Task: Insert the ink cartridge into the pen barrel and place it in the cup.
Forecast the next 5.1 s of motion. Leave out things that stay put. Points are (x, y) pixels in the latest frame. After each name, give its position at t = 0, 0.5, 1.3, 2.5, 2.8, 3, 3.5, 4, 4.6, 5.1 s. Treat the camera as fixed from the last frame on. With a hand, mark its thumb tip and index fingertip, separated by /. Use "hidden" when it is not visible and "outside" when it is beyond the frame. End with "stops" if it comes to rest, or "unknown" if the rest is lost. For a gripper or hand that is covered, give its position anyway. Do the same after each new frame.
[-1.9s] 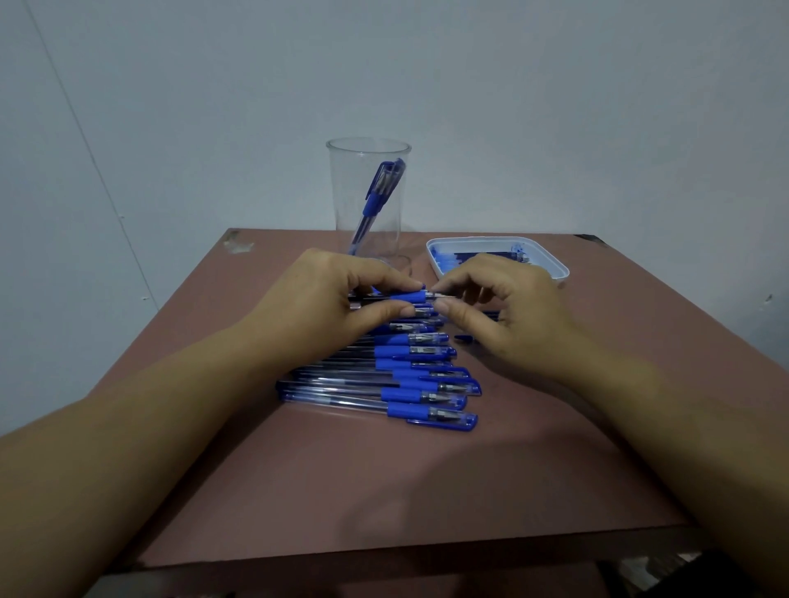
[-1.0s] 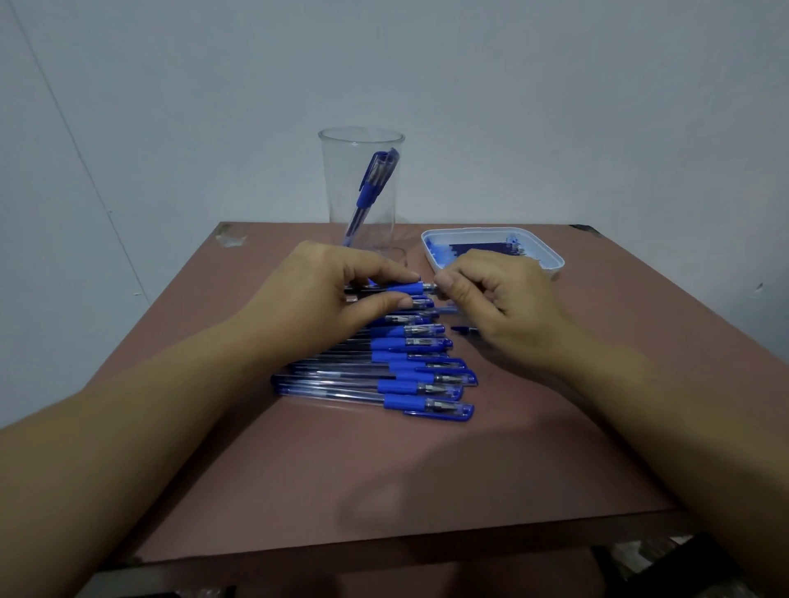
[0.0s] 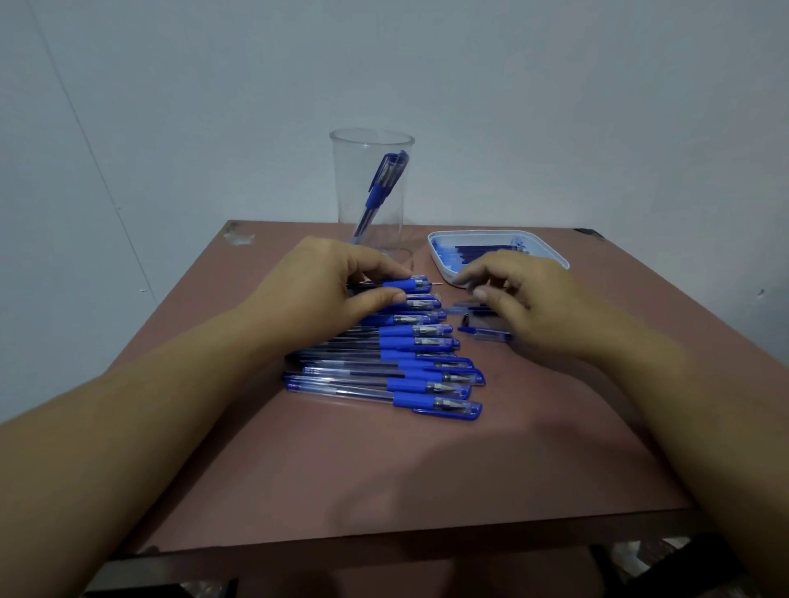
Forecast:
clear pen barrel with blue grip: (372, 285) (371, 284) (370, 290) (354, 280) (354, 279) (358, 280) (355, 277) (352, 276) (357, 276) (367, 289)
blue ink cartridge: (439, 284) (449, 284) (473, 287) (502, 313) (502, 313) (502, 313) (502, 313) (502, 313) hidden hidden
blue ink cartridge: hidden hidden hidden hidden hidden (495, 263) (495, 223) (485, 268) (480, 279) (456, 288)
left hand: (403, 294)/(413, 270) (405, 295)/(417, 268) (405, 299)/(415, 273) (388, 288)/(402, 270) (386, 288)/(398, 271) (390, 292)/(400, 275) (389, 286)/(402, 268) (387, 284)/(400, 264) (395, 285)/(406, 266) (403, 302)/(415, 276)
right hand: (470, 288)/(449, 282) (461, 285)/(464, 282) (463, 291)/(457, 283) (504, 250)/(499, 243) (490, 270)/(483, 256) (489, 268)/(482, 258) (488, 238)/(481, 218) (478, 277)/(476, 268) (472, 285)/(466, 278) (448, 293)/(435, 281)

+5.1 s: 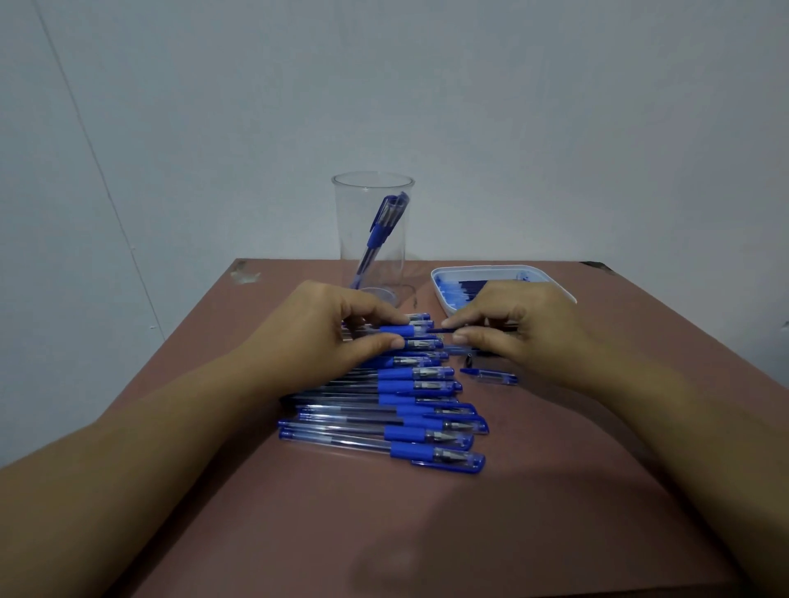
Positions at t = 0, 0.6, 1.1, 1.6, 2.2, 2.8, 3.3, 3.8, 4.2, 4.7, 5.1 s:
silver pen tip cone: (469, 361) (469, 361) (469, 361) (465, 353) (437, 313) (442, 308) (432, 319) (436, 315) (436, 317) (437, 316) (431, 322)
blue ink cartridge: (456, 329) (437, 312) (436, 315) (435, 312) (429, 312) (432, 309) hidden hidden hidden hidden hidden
left hand: (402, 344)/(414, 317) (394, 327)/(406, 306) (399, 328)/(410, 307) (396, 328)/(409, 304) (401, 326)/(411, 304) (400, 325)/(410, 302) (406, 331)/(417, 310) (403, 327)/(417, 304) (406, 329)/(418, 308) (406, 330)/(417, 309) (409, 335)/(418, 312)
right hand: (448, 335)/(435, 322) (458, 325)/(448, 302) (457, 324)/(426, 295) (462, 350)/(453, 350) (438, 319)/(433, 305) (437, 317)/(435, 298) (430, 310)/(424, 318) (424, 328)/(422, 295) (428, 323)/(423, 305) (429, 327)/(426, 308) (427, 327)/(427, 323)

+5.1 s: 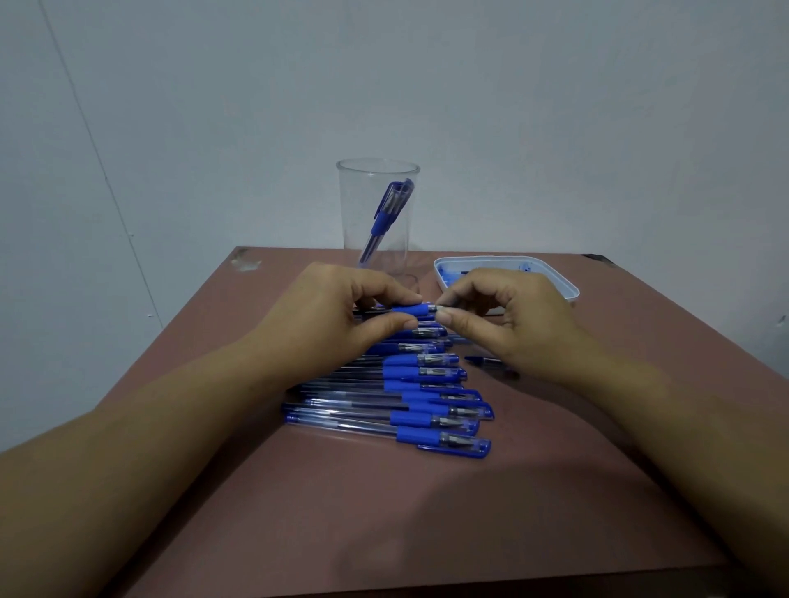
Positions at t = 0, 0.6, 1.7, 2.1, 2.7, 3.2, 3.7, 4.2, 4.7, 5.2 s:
clear pen barrel with blue grip: (377, 309) (373, 308) (396, 299) (480, 169) (384, 224) stops
clear and blue pen cap: (492, 364) (479, 310) (470, 282) (554, 148) (397, 194) hidden hidden hidden hidden hidden
clear pen barrel with blue grip: hidden hidden hidden (374, 298) (374, 298) (374, 298) (368, 306) (371, 308) (402, 274) (429, 293)
clear and blue pen cap: hidden hidden hidden (422, 300) (422, 300) (422, 300) (419, 308) (416, 309) (439, 271) (480, 290)
left hand: (415, 322)/(424, 298) (413, 319)/(421, 295) (428, 302)/(436, 277) (382, 262)/(344, 161) (370, 248)/(353, 164) (419, 322)/(382, 257) (413, 353)/(392, 309) (413, 354)/(390, 310) (412, 335)/(395, 276) (434, 312)/(449, 291)
right hand: (433, 313)/(434, 309) (478, 321)/(474, 314) (439, 288)/(436, 284) (525, 158)/(569, 131) (400, 158)/(396, 170) (434, 286)/(424, 280) (419, 300)/(415, 296) (416, 304)/(417, 298) (438, 260)/(429, 278) (471, 296)/(469, 290)

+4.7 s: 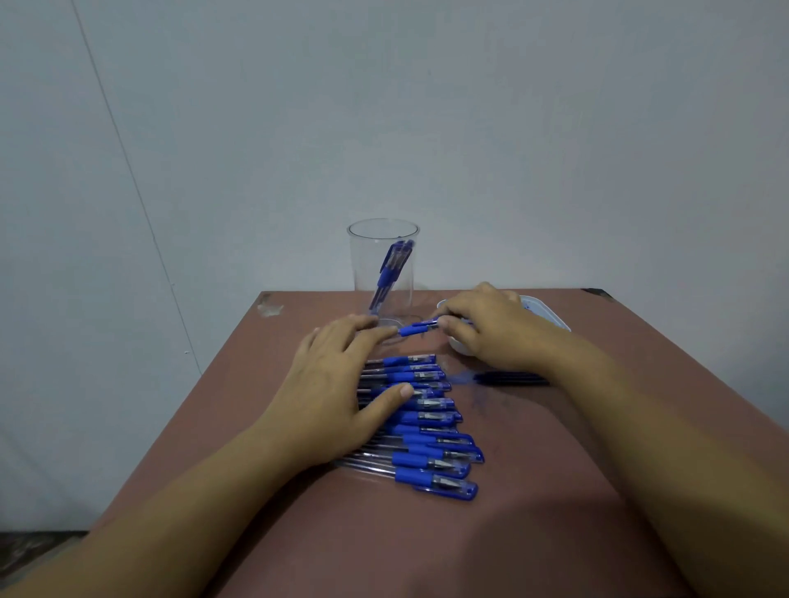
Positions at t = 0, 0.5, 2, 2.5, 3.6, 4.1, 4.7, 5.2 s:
clear pen barrel with blue grip: (399, 333) (416, 358) (384, 365) (375, 372) (380, 375) (381, 377) (378, 373) (375, 373)
clear and blue pen cap: (434, 324) (464, 348) (462, 361) (477, 413) (468, 421) stops
silver pen tip cone: hidden hidden (436, 344) (434, 362) (444, 364) (436, 367) stops
left hand: (409, 385)/(397, 328) (428, 364)/(441, 344) (416, 360)/(432, 334) (412, 371)/(425, 347) (419, 374)/(428, 352) (420, 377)/(427, 356) (417, 370)/(422, 351) (416, 371)/(423, 349)
right hand: (435, 312)/(428, 327) (460, 349)/(458, 344) (475, 355)/(474, 353) (484, 420)/(484, 407) (439, 373)/(436, 357) (437, 362)/(438, 358) (431, 373)/(433, 353) (437, 352)/(430, 361)

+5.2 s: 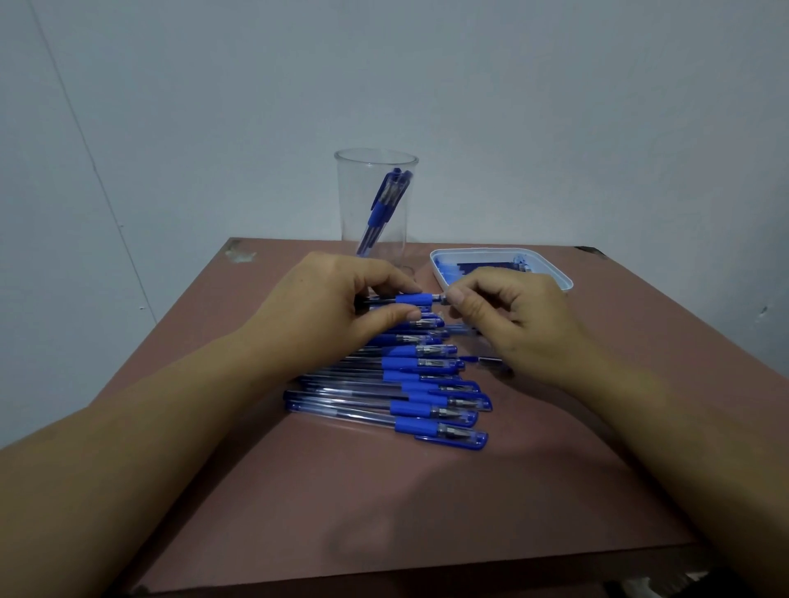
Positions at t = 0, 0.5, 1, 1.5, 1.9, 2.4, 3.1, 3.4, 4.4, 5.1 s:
clear pen barrel with blue grip: (382, 301) (380, 301) (377, 301) (381, 307) (379, 305) (378, 306) (370, 305) (363, 298) (359, 297) (357, 293)
silver pen tip cone: (446, 298) (448, 297) (470, 340) stops
blue ink cartridge: hidden hidden (438, 297) (438, 306) (451, 303) (468, 306) (492, 303) (516, 310) (525, 343) (525, 343)
left hand: (422, 310)/(426, 289) (419, 311)/(423, 290) (413, 308)/(418, 289) (424, 318)/(430, 297) (416, 317)/(423, 295) (415, 318)/(422, 299) (403, 313)/(410, 295) (395, 308)/(402, 292) (394, 307)/(400, 289) (394, 301)/(399, 281)
right hand: (445, 290)/(437, 300) (443, 303)/(437, 296) (478, 332)/(455, 339) (441, 308)/(432, 291) (455, 309)/(449, 289) (446, 314)/(438, 295) (481, 304)/(476, 299) (507, 312)/(505, 312) (492, 282)/(487, 279) (488, 276)/(486, 264)

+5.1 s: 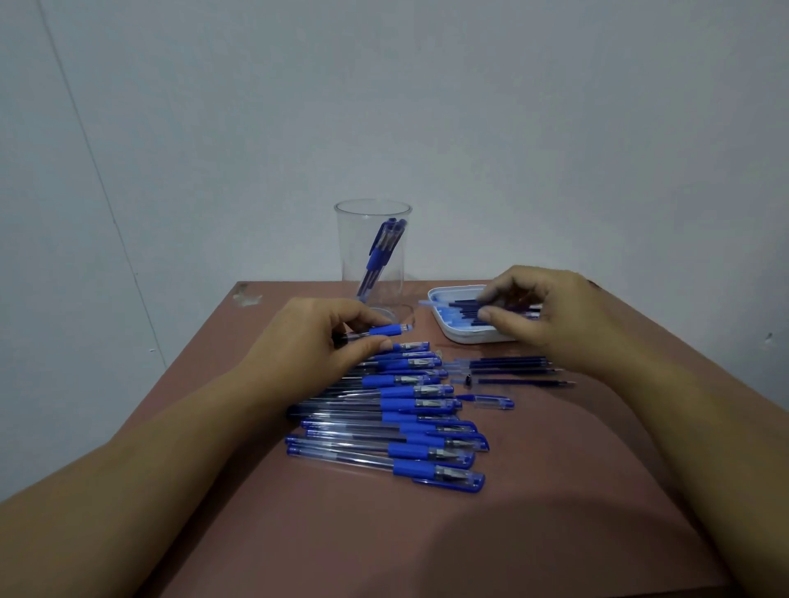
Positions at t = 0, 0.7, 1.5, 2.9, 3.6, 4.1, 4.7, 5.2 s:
clear pen barrel with blue grip: (356, 335) (359, 333) (368, 346) (365, 335) (368, 337) (375, 345) stops
silver pen tip cone: (469, 381) (469, 381) (469, 381) (465, 378) (442, 331) (432, 341) (434, 337) (438, 337)
blue ink cartridge: (478, 306) (474, 321) (452, 345) (432, 329) (432, 332) hidden hidden hidden
left hand: (392, 343)/(396, 323) (393, 337)/(399, 320) (404, 358)/(410, 336) (399, 345)/(406, 322) (404, 346)/(411, 323) (413, 351)/(417, 330) stops
right hand: (481, 316)/(478, 305) (476, 329)/(476, 320) (457, 350)/(442, 339) (458, 385)/(451, 378) (439, 340)/(438, 327) (430, 339)/(424, 344) (431, 340)/(424, 332) (433, 352)/(431, 333)

